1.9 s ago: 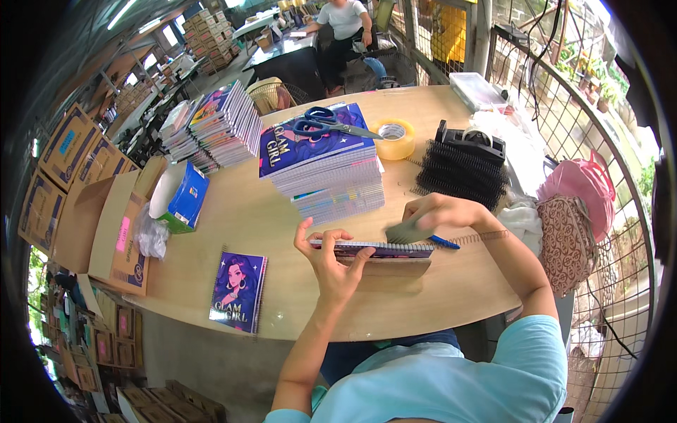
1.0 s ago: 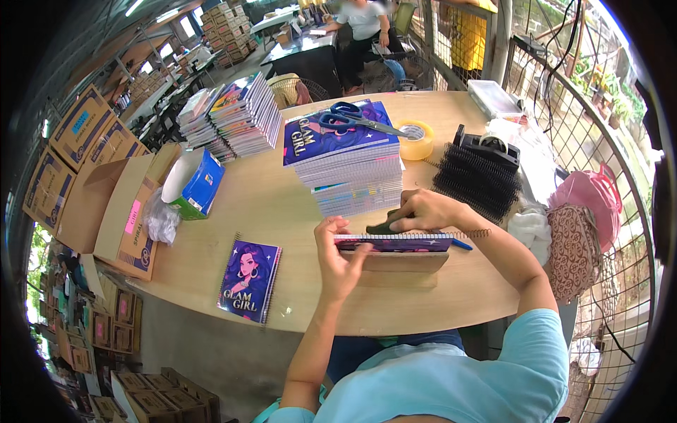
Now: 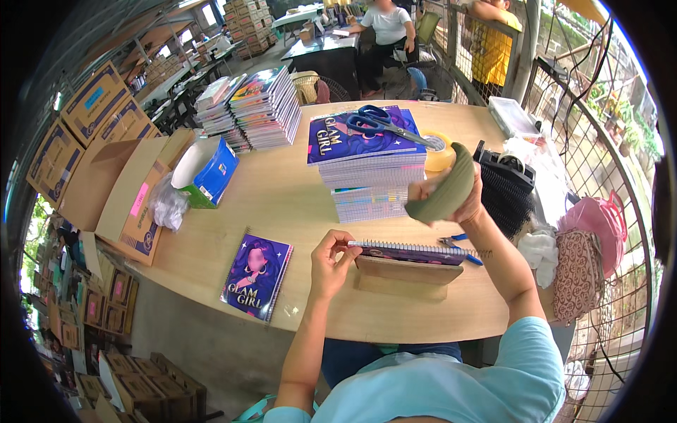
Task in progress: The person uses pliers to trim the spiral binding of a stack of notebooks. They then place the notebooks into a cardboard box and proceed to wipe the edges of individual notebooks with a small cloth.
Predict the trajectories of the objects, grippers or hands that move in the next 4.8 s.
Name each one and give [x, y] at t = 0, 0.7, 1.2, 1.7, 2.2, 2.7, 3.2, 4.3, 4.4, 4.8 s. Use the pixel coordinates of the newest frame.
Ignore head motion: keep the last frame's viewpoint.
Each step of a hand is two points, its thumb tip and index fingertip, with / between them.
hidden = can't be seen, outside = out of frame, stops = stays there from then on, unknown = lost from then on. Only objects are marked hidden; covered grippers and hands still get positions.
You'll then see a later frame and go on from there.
dark green cloth pad: [444, 188] [390, 230] [373, 229] [379, 233] stops
blue-handled pliers: [458, 245] [458, 245] [458, 245] [464, 229] [359, 207] [376, 231] [458, 245] [461, 254] stops
purple Glam Girl notebook: [408, 254] [413, 253] [412, 253] [410, 253] [413, 253] [413, 252] [237, 270] [255, 275] stops
purple Glam Girl notebook: [365, 134] [365, 134] [365, 134] [365, 134] [365, 134] [365, 134] [365, 134] [300, 114] [285, 106] [320, 238]
black spiral binding coil: [420, 249] [422, 245] [419, 248] [417, 244] [418, 247] [418, 245] [267, 273] [282, 282] stops
left hand: [360, 247]/[353, 243] [362, 249]/[355, 235] [365, 249]/[345, 222] [367, 245]/[360, 233] [368, 243]/[352, 214] [368, 241]/[356, 220] [267, 198]/[265, 199] [267, 110]/[256, 108] [242, 113]/[231, 112] [309, 246]/[290, 222]
right hand: [449, 178]/[421, 199] [397, 227]/[401, 225] [386, 230]/[383, 224] [463, 234]/[465, 217] [379, 230]/[373, 224] [393, 230]/[396, 216] [468, 256]/[463, 231] [404, 141]/[400, 122] [391, 138]/[398, 102] [370, 240]/[370, 226]

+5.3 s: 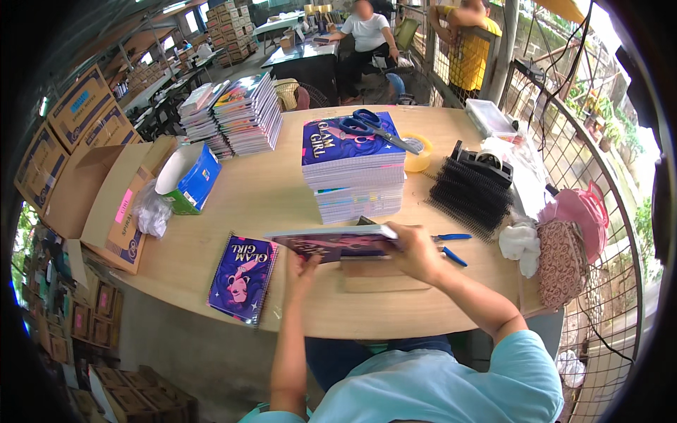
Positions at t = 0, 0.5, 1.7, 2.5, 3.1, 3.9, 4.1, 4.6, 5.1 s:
dark green cloth pad: [366, 221] [366, 221] [366, 221] [366, 221] [358, 237] [425, 227] [418, 227] [433, 224] [397, 225]
purple Glam Girl notebook: [333, 243] [377, 254] [385, 252] [386, 254] [375, 255] [389, 247] [388, 248] [401, 250] [406, 247]
black spiral binding coil: hidden hidden [453, 240] [445, 254] [464, 261] [454, 257] [448, 258] [441, 246] [426, 246]
left hand: [320, 255]/[304, 235] [345, 269]/[317, 242] [423, 255]/[424, 249] [424, 257]/[425, 241] [438, 266]/[436, 252] [408, 258]/[401, 227] [408, 259]/[396, 223] [381, 255]/[352, 242] [387, 253]/[356, 239]
right hand: [378, 243]/[380, 233] [438, 228]/[428, 223] [442, 250]/[436, 242] [432, 253]/[430, 239] [364, 252]/[363, 230] [439, 245]/[426, 239] [428, 239]/[414, 232] [427, 231]/[410, 228] [407, 233]/[393, 227]

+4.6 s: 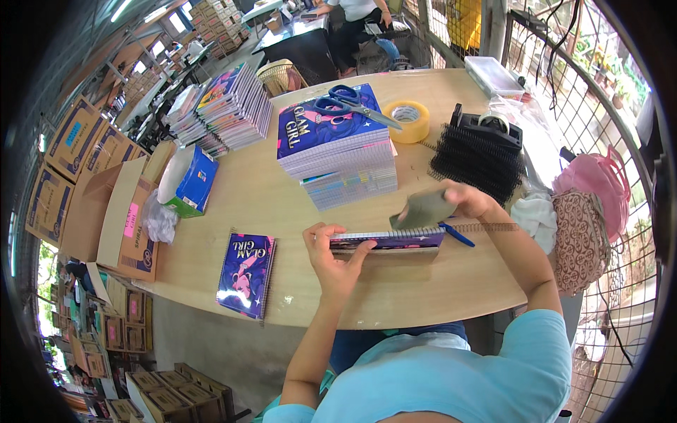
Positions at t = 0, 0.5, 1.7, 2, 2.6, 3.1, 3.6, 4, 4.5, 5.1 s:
dark green cloth pad: [423, 209] [385, 211] [382, 224] [368, 220] [348, 225] [357, 222] stops
blue-handled pliers: [455, 233] [455, 233] [455, 233] [455, 233] [455, 233] [445, 214] [320, 199] [346, 227] [443, 206] [442, 213]
purple Glam Girl notebook: [387, 241] [392, 239] [379, 247] [380, 241] [373, 247] [377, 243] [376, 249] [373, 249] [305, 230] [245, 274]
black spiral binding coil: [440, 229] [424, 230] [419, 238] [410, 229] [399, 236] [397, 231] [394, 234] [397, 235] [375, 192] [274, 272]
left hand: [374, 242]/[342, 231] [380, 240]/[345, 227] [346, 244]/[335, 238] [341, 247]/[334, 234] [342, 248]/[309, 215] [345, 241]/[337, 229] [345, 239]/[322, 212] [347, 239]/[319, 211] [299, 219]/[300, 206] [224, 262]/[219, 257]
right hand: [422, 214]/[407, 209] [401, 216]/[389, 209] [398, 217]/[385, 214] [382, 224]/[379, 215] [361, 216]/[355, 218] [454, 216]/[450, 198] [350, 228]/[341, 222] [363, 229]/[368, 218] [447, 214]/[446, 196] [439, 184]/[434, 163]

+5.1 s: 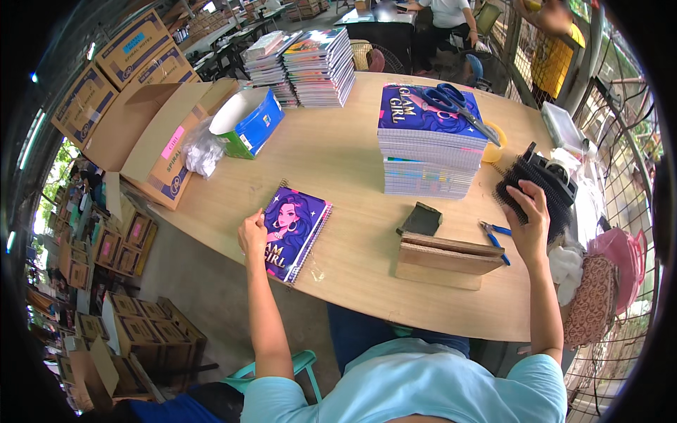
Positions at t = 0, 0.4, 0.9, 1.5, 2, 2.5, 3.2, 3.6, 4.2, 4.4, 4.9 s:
dark green cloth pad: [421, 220] [421, 220] [421, 220] [421, 220] [421, 220] [421, 220] [421, 220] [421, 220] [421, 220] [422, 212] [467, 210]
purple Glam Girl notebook: [429, 112] [424, 110] [354, 75] [362, 220] [463, 243] [458, 239] [440, 239] [442, 242] [435, 240] [436, 238] [446, 239]
black spiral binding coil: [312, 241] [290, 232] [261, 218] stops
black spiral binding coil: hidden hidden hidden hidden hidden hidden [506, 251] [504, 255] [515, 280] stops
left hand: [262, 215]/[258, 208] [382, 105]/[373, 111] [294, 88]/[287, 88] [342, 227]/[332, 206] [410, 257]/[396, 219] [475, 260]/[470, 222] [486, 251]/[489, 245] [486, 255]/[490, 247] [497, 273]/[495, 262] [496, 276]/[496, 261] [496, 266]/[495, 255]
right hand: [507, 207]/[510, 188] [473, 130]/[465, 115] [472, 126]/[478, 106] [414, 228]/[403, 211] [495, 254]/[493, 230] [494, 199]/[495, 194] [499, 258]/[499, 248] [495, 264]/[500, 251] [439, 232]/[434, 209] [429, 238]/[416, 212] [477, 232]/[464, 212]

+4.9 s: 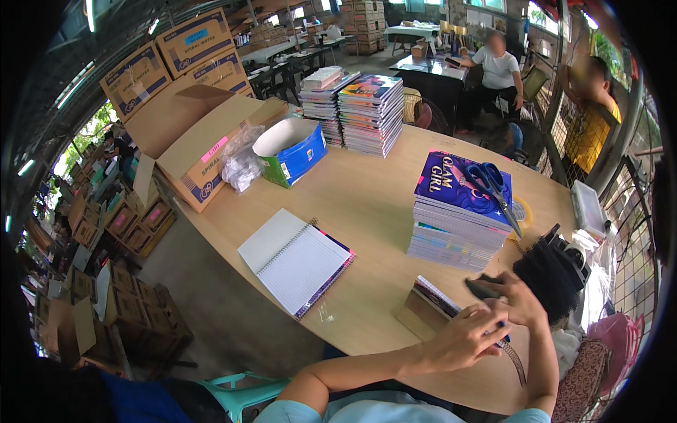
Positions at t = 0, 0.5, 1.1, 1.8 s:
dark green cloth pad: [483, 287] [516, 312] [508, 308] [485, 307]
purple Glam Girl notebook: [457, 311] [461, 314] [468, 319] [471, 323]
black spiral binding coil: [512, 356] [514, 351] [508, 337] [490, 331]
left hand: [497, 343]/[499, 333] [477, 324]/[480, 314] [461, 314]/[448, 296] [458, 312]/[447, 289]
right hand: [488, 308]/[480, 287] [517, 328]/[507, 311] [506, 322]/[499, 308] [491, 309]/[476, 297]

